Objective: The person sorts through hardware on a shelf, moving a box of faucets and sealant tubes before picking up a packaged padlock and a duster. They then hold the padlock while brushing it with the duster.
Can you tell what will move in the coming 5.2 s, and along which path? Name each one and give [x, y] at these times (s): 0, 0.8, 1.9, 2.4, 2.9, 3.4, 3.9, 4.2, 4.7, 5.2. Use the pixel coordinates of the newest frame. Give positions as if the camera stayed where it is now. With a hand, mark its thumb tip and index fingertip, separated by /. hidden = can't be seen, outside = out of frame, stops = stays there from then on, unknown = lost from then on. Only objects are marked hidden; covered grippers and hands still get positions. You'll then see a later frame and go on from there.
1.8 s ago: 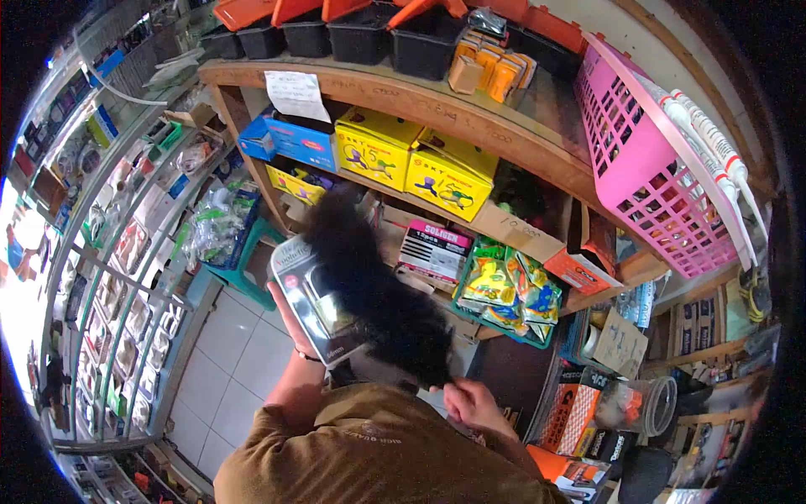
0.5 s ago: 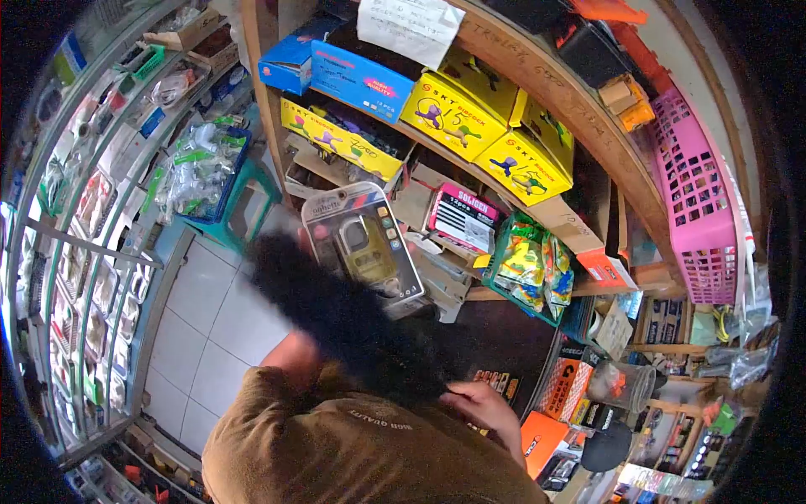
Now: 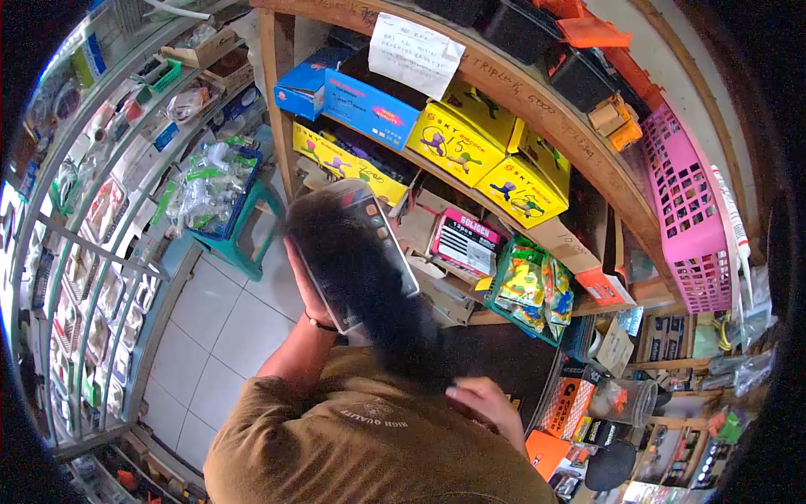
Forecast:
packaged brass padlock: [353, 256] [329, 281] [315, 288] [333, 289] [337, 290] [353, 290] [361, 300] [353, 302] [354, 281] [363, 289]
dark blue feather duster: [375, 300] [395, 280] [411, 267] [381, 304] [355, 346] [362, 347] [386, 337] [338, 388] [370, 339] [387, 327]
left hand: [283, 240]/[346, 211] [271, 262]/[329, 231] [249, 276]/[326, 232] [287, 265]/[353, 242] [280, 275]/[362, 251] [305, 268]/[379, 248] [303, 277]/[378, 255] [294, 283]/[368, 253] [319, 267]/[377, 253] [301, 268]/[364, 252]
right hand: [451, 390]/[450, 393] [446, 388]/[455, 401] [446, 387]/[451, 402] [454, 403]/[463, 419] [451, 419]/[465, 436] [459, 421]/[465, 434] [458, 427]/[466, 435] [447, 429]/[451, 431] [458, 417]/[469, 436] [449, 428]/[455, 442]

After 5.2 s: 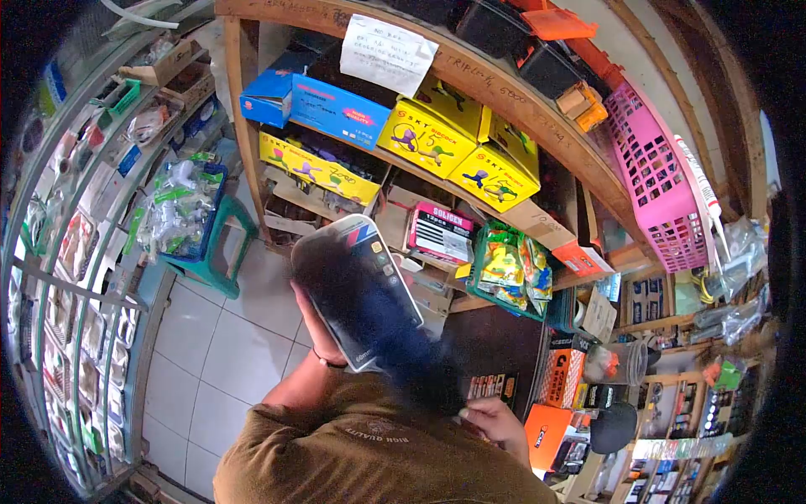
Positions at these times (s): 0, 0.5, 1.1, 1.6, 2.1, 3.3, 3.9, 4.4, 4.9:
packaged brass padlock: [356, 291] [351, 293] [346, 295] [359, 385] [411, 493] [250, 457] [225, 410] [256, 398] [240, 411]
dark blue feather duster: [382, 325] [423, 307] [353, 366] [361, 417] [383, 473] [353, 419] [334, 394] [359, 381] [294, 410]
left hand: [292, 278]/[352, 254] [293, 279]/[357, 255] [300, 281]/[362, 264] [284, 387]/[374, 334] outside/[418, 459] [179, 435]/[240, 424] [163, 388]/[221, 367] [189, 383]/[250, 352] [175, 391]/[253, 365]
right hand: [460, 413]/[468, 425] [463, 415]/[475, 430] [452, 433]/[463, 451] [466, 465]/[474, 469] outside outside [373, 496]/outside [396, 490]/outside [382, 491]/outside

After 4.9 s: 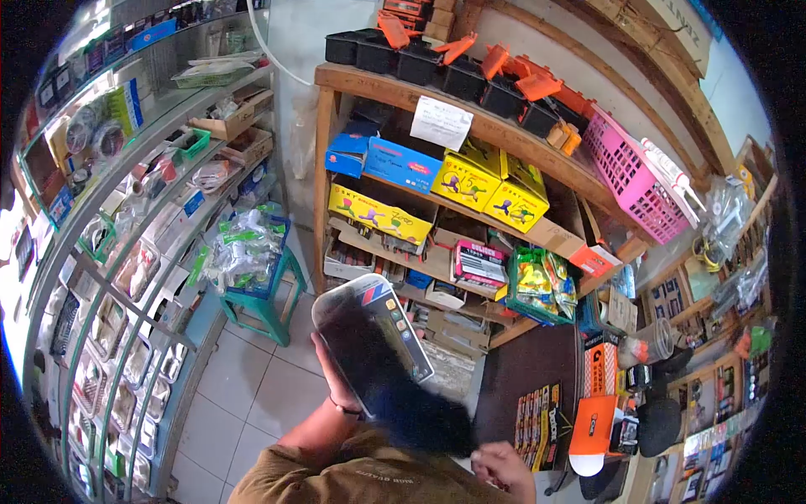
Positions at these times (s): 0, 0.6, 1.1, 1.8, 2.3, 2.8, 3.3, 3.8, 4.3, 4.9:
packaged brass padlock: [373, 344] [389, 341] [385, 338] [392, 337] [395, 351] [397, 347] [397, 347] [397, 341] [421, 338] [489, 315]
dark blue feather duster: [388, 386] [457, 350] [414, 359] [399, 388] [429, 369] [444, 370] [437, 371] [461, 354] [455, 359] [520, 318]
left hand: [315, 331]/[386, 306] [333, 328]/[392, 306] [358, 316]/[412, 310] [361, 317]/[413, 312] [350, 327]/[414, 313] [343, 330]/[406, 313] [354, 327]/[419, 315] [347, 321]/[411, 309] [370, 326]/[427, 316] [457, 295]/[489, 278]
right hand: [472, 451]/[479, 469] [486, 444]/[487, 463] [479, 443]/[486, 463] [476, 445]/[485, 467] [480, 452]/[485, 470] [482, 453]/[488, 472] [473, 460]/[479, 476] [475, 448]/[477, 465] [481, 451]/[478, 466] [534, 388]/[524, 400]

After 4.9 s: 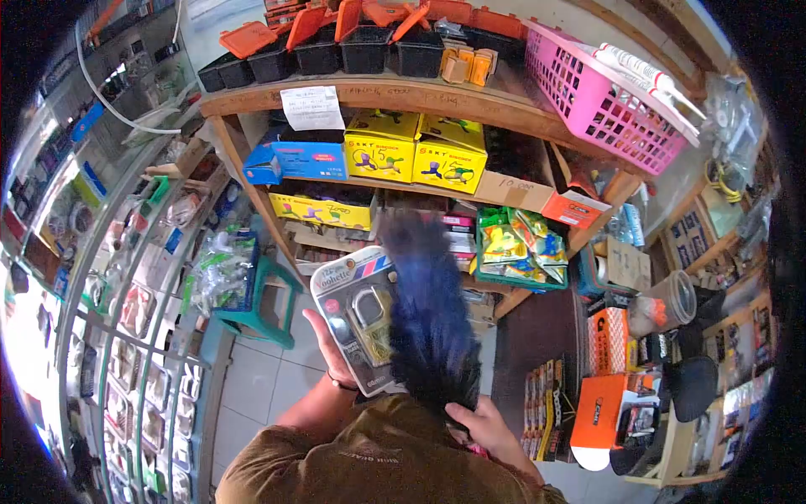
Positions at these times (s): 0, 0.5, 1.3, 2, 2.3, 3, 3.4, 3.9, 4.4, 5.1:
packaged brass padlock: [364, 319] [368, 299] [362, 301] [393, 282] [402, 283] [408, 294] [406, 293] [403, 288] [402, 288] [387, 297]
dark blue feather duster: [428, 312] [411, 303] [415, 300] [393, 329] [407, 321] [411, 327] [420, 313] [399, 334] [387, 350] [432, 305]
left hand: [310, 303]/[364, 273] [313, 288]/[372, 256] [307, 288]/[371, 256] [342, 272]/[399, 255] [344, 278]/[398, 260] [339, 283]/[400, 255] [347, 278]/[411, 257] [351, 277]/[412, 262] [362, 269]/[421, 258] [323, 287]/[380, 257]
right hand: [447, 403]/[442, 413] [455, 378]/[459, 400] [467, 382]/[463, 393] [464, 390]/[473, 405] [470, 389]/[476, 405] [467, 407]/[477, 410] [480, 387]/[491, 407] [466, 395]/[476, 407] [462, 402]/[486, 419] [469, 391]/[486, 411]

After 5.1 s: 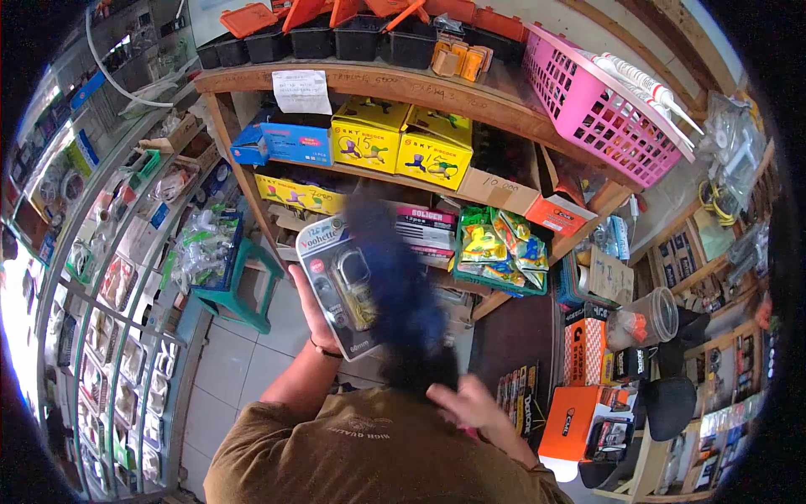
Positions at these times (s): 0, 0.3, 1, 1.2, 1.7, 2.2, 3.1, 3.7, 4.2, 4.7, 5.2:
packaged brass padlock: [353, 282] [366, 279] [360, 290] [363, 294] [371, 282] [379, 267] [356, 279] [375, 270] [392, 276] [383, 288] [387, 261]
dark blue feather duster: [399, 295] [364, 326] [434, 288] [391, 300] [340, 349] [368, 316] [415, 282] [376, 314] [398, 302] [458, 293] [440, 276]
left hand: [289, 267]/[349, 242] [292, 267]/[361, 239] [294, 272]/[365, 245] [305, 271]/[391, 248] [318, 251]/[394, 244] [311, 251]/[377, 229] [299, 258]/[355, 235] [300, 253]/[367, 225] [334, 248]/[410, 230] [319, 264]/[380, 245] [338, 232]/[393, 227]
right hand: [429, 387]/[447, 410] [420, 405]/[431, 408] [447, 376]/[448, 397] [438, 385]/[455, 415] [420, 404]/[435, 412] [425, 393]/[434, 405] [442, 365]/[441, 391] [444, 371]/[446, 387] [450, 379]/[448, 394] [461, 381]/[468, 412] [442, 367]/[436, 390]

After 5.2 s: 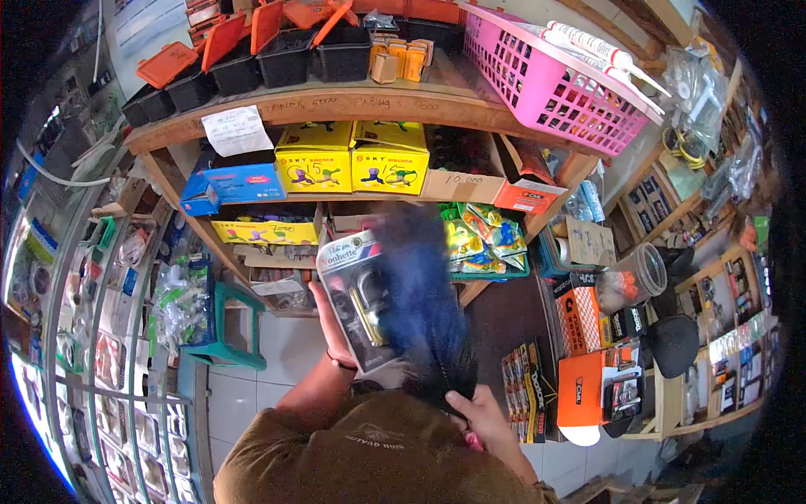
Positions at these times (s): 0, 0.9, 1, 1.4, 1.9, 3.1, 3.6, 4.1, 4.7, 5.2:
packaged brass padlock: [368, 300] [293, 291] [283, 297] [275, 296] [256, 304] [279, 292] [275, 293] [279, 299] [278, 287] [269, 292]
dark blue feather duster: [424, 300] [306, 333] [305, 318] [328, 281] [299, 287] [288, 340] [296, 332] [306, 322] [295, 331] [290, 327]
left hand: [310, 281]/[366, 264] [242, 281]/[292, 264] [235, 283]/[281, 262] [225, 292]/[268, 261] [212, 307]/[250, 273] [245, 269]/[299, 256] [232, 285]/[285, 261] [237, 283]/[290, 261] [233, 283]/[281, 258] [223, 286]/[277, 261]
right hand: [448, 390]/[448, 410] [347, 411]/[376, 428] [351, 390]/[375, 411] [360, 366]/[383, 394] [351, 357]/[378, 377] [343, 398]/[367, 412] [344, 401]/[369, 414] [347, 384]/[365, 399] [350, 392]/[370, 405] [345, 383]/[374, 403]

